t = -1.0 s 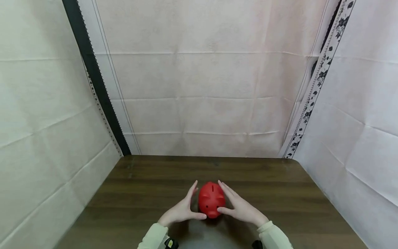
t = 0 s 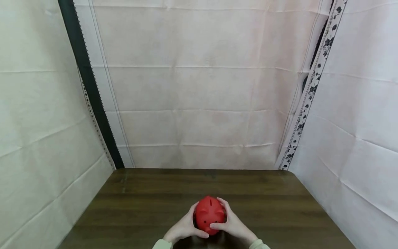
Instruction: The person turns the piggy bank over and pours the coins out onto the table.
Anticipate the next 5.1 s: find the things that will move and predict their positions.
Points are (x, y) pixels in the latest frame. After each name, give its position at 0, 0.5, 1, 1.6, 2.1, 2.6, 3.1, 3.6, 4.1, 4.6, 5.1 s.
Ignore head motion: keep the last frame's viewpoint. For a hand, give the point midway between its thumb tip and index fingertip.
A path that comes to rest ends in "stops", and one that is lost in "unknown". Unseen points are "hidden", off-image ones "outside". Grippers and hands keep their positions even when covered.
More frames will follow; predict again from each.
red piggy bank: (210, 215) (220, 203) (218, 197) (218, 198) (209, 197) (205, 199) (209, 203) (209, 203) (202, 213) (204, 216) (204, 216)
round black piggy bank plug: hidden hidden hidden hidden (198, 188) (203, 191) (209, 193) (211, 192) (199, 203) (204, 205) (204, 206)
left hand: (203, 216) (211, 202) (208, 198) (209, 199) (201, 196) (202, 198) (199, 197) (195, 195) (193, 206) (195, 208) (196, 209)
right hand: (213, 209) (226, 200) (225, 198) (224, 202) (220, 205) (213, 198) (216, 198) (217, 198) (207, 202) (202, 206) (202, 208)

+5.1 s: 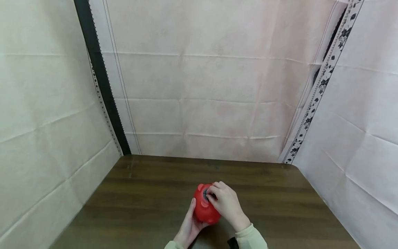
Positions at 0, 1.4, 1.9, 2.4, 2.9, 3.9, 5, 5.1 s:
red piggy bank: (206, 204) (208, 201) (205, 198) (204, 197) (204, 197) (205, 201) (208, 205) (208, 205)
left hand: (199, 197) (197, 192) (195, 191) (194, 191) (194, 191) (195, 191) (200, 196) (199, 195)

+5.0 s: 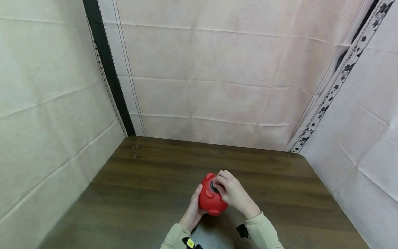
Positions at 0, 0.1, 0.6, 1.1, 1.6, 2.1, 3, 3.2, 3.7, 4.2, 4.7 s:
round black piggy bank plug: (215, 186) (215, 186) (216, 187) (215, 189) (217, 189) (216, 187) (242, 186) (242, 193) (242, 199) stops
right hand: (212, 188) (212, 188) (213, 188) (212, 190) (216, 191) (217, 187) (243, 186) (243, 191) (245, 197) (245, 197) (208, 174)

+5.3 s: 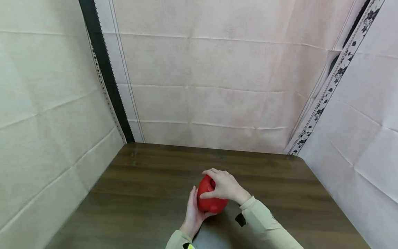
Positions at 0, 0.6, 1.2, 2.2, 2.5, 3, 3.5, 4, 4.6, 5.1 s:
red piggy bank: (212, 194) (206, 177) (212, 172) (212, 178) (213, 185) (217, 160) (210, 169) (215, 164) (216, 169) (220, 158)
left hand: (199, 186) (187, 181) (195, 172) (200, 174) (201, 178) (207, 158) (204, 159) (208, 155) (208, 158) (212, 149)
right hand: (200, 184) (208, 164) (224, 166) (220, 174) (221, 177) (222, 158) (214, 161) unknown

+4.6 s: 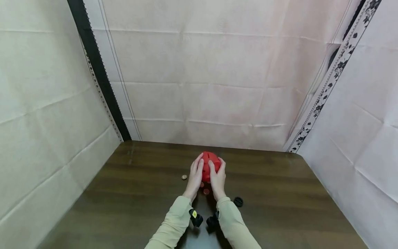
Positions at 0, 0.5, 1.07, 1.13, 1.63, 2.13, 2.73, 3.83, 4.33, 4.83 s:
red piggy bank: (210, 167) (213, 156) (206, 164) (206, 165) (211, 159) (206, 168) (206, 168) (215, 168) (210, 174) (213, 171)
left hand: (201, 156) (204, 147) (196, 154) (195, 155) (196, 151) (194, 158) (194, 159) (203, 168) stops
right hand: (213, 158) (217, 149) (211, 156) (211, 157) (216, 151) (211, 158) (212, 159) (223, 165) (219, 168) (220, 165)

